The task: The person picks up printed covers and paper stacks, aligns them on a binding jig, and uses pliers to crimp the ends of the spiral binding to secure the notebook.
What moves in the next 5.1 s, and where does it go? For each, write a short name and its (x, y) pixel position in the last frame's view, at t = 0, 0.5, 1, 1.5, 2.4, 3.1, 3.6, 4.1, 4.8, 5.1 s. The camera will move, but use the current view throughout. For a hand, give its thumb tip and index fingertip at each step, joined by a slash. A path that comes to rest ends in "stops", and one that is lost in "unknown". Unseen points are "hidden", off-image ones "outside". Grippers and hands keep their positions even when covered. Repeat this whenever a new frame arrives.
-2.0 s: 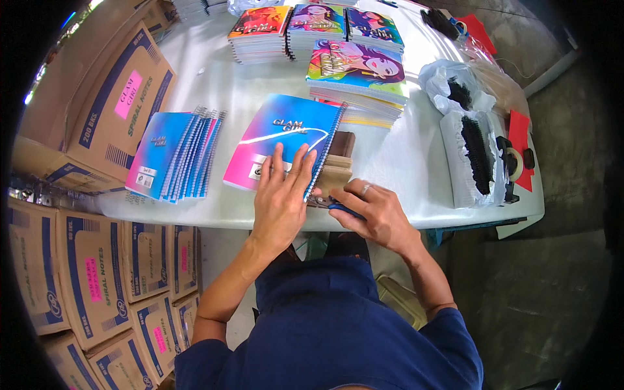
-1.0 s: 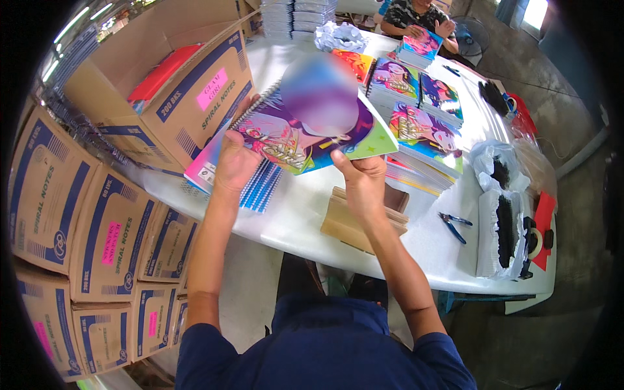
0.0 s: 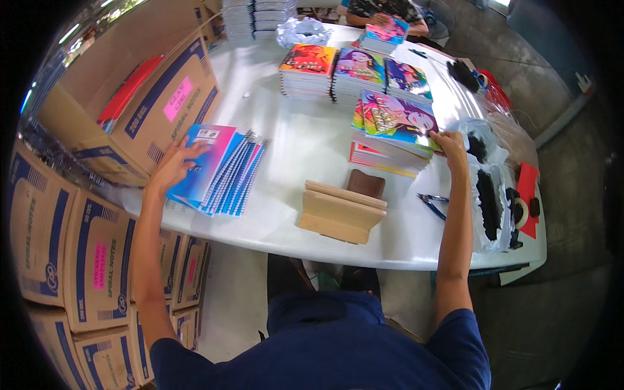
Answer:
Glam Girl notebook: (400, 119) (383, 171) (347, 196) stops
left hand: (194, 168)/(208, 146) (338, 148)/(343, 125) (313, 183)/(310, 155) (260, 188)/(239, 163) (321, 184)/(323, 144) (302, 191)/(301, 150) (333, 195)/(348, 158) (436, 255)/(466, 233) (452, 248)/(473, 250) (452, 256)/(474, 253)
right hand: (428, 131)/(433, 140) (408, 198)/(417, 192) (378, 228)/(381, 211) (483, 183)/(487, 186) (504, 179)/(498, 181) (492, 189)/(494, 187) (488, 193)/(498, 185) (494, 238)/(490, 249) (489, 245)/(486, 245) (508, 230)/(511, 222)

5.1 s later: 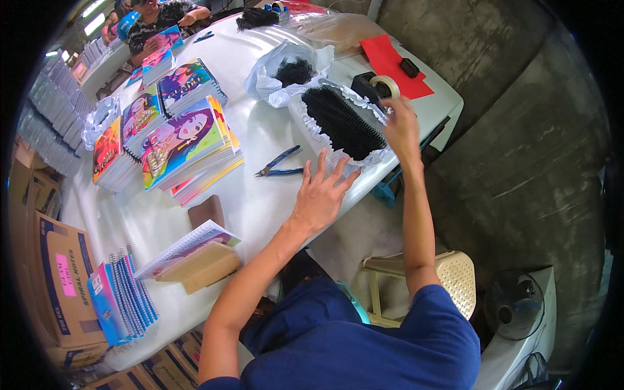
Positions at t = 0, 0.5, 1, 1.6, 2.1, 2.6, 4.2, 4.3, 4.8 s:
brown rectangular pad: (206, 212) (206, 212) (206, 212) (206, 212) (206, 212) (206, 212) (206, 212) (206, 212) (212, 197)
black spiral coil: hidden hidden (326, 100) (248, 176) (268, 192) (246, 202) (249, 219) stops
left hand: (340, 196)/(359, 174) (230, 245)/(230, 213) (203, 247)/(177, 205) (216, 228)/(201, 195) (218, 229)/(206, 197) (219, 229)/(206, 197) (234, 238)/(221, 205) (235, 238)/(220, 205) (231, 238)/(209, 197)
right hand: (385, 117)/(382, 107) (336, 78)/(336, 75) (331, 82)/(326, 93) (252, 171)/(241, 163) (240, 199)/(235, 194) (225, 214)/(219, 211) (237, 217)/(234, 212) (233, 191)/(228, 190) (219, 206)/(202, 200)

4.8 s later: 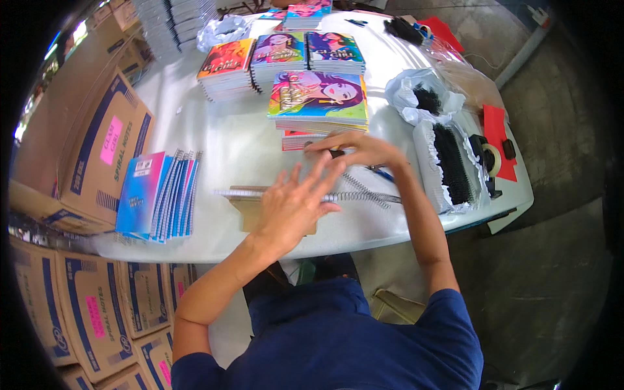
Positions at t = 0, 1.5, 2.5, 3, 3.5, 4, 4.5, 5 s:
Glam Girl notebook: (278, 196) (282, 191) (276, 193) (281, 188) (266, 172) (248, 181) stops
blue-handled pliers: (380, 173) (380, 173) (380, 173) (380, 173) (380, 173) (380, 170) (303, 228) (285, 227)
brown rectangular pad: (327, 161) (319, 158) (268, 171) (258, 162) (264, 166) (270, 170) (276, 174) (276, 174)
black spiral coil: (363, 197) (342, 180) (301, 182) (286, 178) (273, 158) (283, 182) (283, 175) (282, 175)
left hand: (332, 205)/(345, 161) (289, 195)/(276, 135) (255, 189)/(206, 141) (245, 186)/(198, 147) (204, 148)/(219, 131) (280, 220)/(271, 183) (275, 211)/(276, 174) (264, 215)/(268, 173)
right hand: (333, 172)/(315, 157) (322, 158)/(298, 160) (274, 164)/(263, 163) (261, 161)/(254, 160) (287, 173)/(281, 165) (385, 177)/(384, 157) (309, 231)/(301, 205) (296, 233)/(286, 212)

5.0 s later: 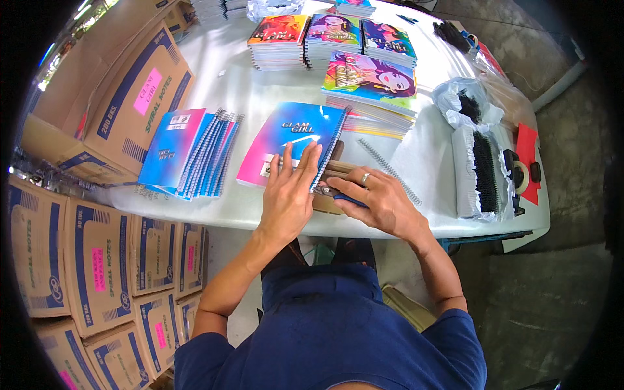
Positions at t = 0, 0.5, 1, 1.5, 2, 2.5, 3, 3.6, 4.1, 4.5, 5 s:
Glam Girl notebook: (294, 146) (214, 101) (171, 144) stops
Glam Girl notebook: (371, 78) (371, 78) (370, 80) (361, 109) (321, 165) (325, 162) stops
blue-handled pliers: (341, 195) (406, 141) (440, 161) stops
black spiral coil: (331, 148) (212, 93) (195, 138) (191, 143) stops
black spiral coil: (389, 170) (389, 170) (389, 170) (389, 170) (389, 170) (415, 167) (427, 171) (422, 174) (420, 179) stops
left hand: (303, 186)/(319, 144) (191, 130)/(184, 91) (208, 162)/(202, 121) (300, 99)/(305, 92) (280, 173)/(277, 139) (372, 175)/(379, 131) (373, 178)/(383, 149) stops
right hand: (338, 208)/(330, 185) (407, 145)/(407, 137) (407, 88)/(415, 98) (405, 139)/(419, 135) (379, 184)/(368, 170) (397, 165)/(394, 156) (402, 171)/(401, 160) (400, 176)/(399, 165) (403, 183)/(399, 170) stops

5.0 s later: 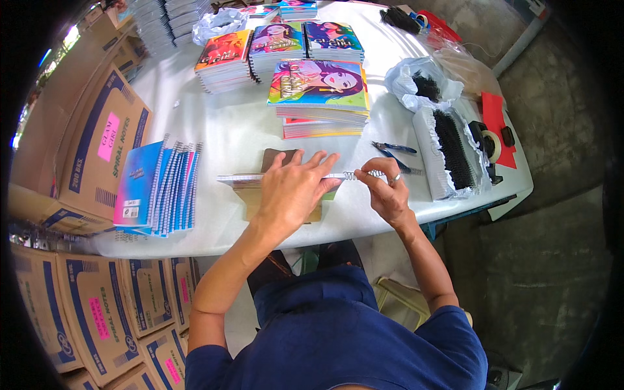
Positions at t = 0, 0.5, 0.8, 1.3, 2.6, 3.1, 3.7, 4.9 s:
brown rectangular pad: (280, 158) (280, 158) (280, 158) (281, 162) (327, 161) (313, 158) (301, 157) (274, 154)
black spiral coil: (382, 175) (386, 184) (386, 188) (357, 194) (363, 176) (346, 172) (312, 174) (287, 169)
left hand: (334, 184)/(335, 154) (333, 187)/(336, 156) (339, 190)/(345, 158) (349, 205)/(353, 167) (312, 186)/(305, 125) (297, 186)/(286, 125) (273, 185)/(257, 125) (248, 172)/(214, 137)
right hand: (362, 180)/(356, 172) (353, 187)/(353, 178) (351, 190)/(354, 180) (306, 171)/(290, 157) (356, 157)/(334, 155) (332, 160)/(318, 155) (315, 156)/(303, 156) (282, 140)/(278, 146)

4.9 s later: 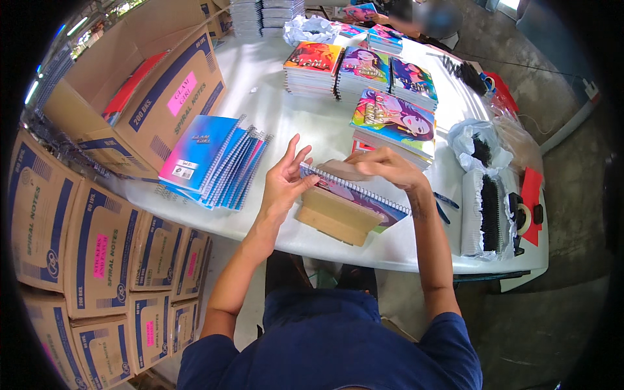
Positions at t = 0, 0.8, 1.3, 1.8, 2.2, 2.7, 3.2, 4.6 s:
Glam Girl notebook: (353, 197) (341, 140) (337, 178) (336, 177) (303, 169) (252, 111) (202, 136) (213, 152)
Glam Girl notebook: (394, 120) (394, 120) (394, 120) (394, 120) (394, 120) (394, 120) (394, 120) (367, 185)
blue-handled pliers: (444, 204) (444, 204) (439, 201) (383, 228) (404, 207) (436, 201) stops
brown rectangular pad: (345, 171) (363, 183) (363, 183) (363, 183) (363, 183) (363, 183) (363, 183) hidden
black spiral coil: (356, 188) (328, 120) (365, 188) (364, 187) (312, 146) (255, 95) (180, 124) hidden
left hand: (319, 178)/(295, 135) (279, 124)/(290, 92) (346, 219)/(357, 186) (341, 217)/(358, 186) (274, 168)/(293, 133) (207, 137)/(204, 89) (153, 114)/(166, 100) (320, 166)/(331, 147)
right hand: (361, 161)/(351, 164) (410, 206)/(417, 183) (428, 207)/(431, 192) (370, 241)/(368, 227) (406, 210)/(400, 201) (357, 176)/(378, 135) (227, 150)/(209, 133) (393, 214)/(399, 208)

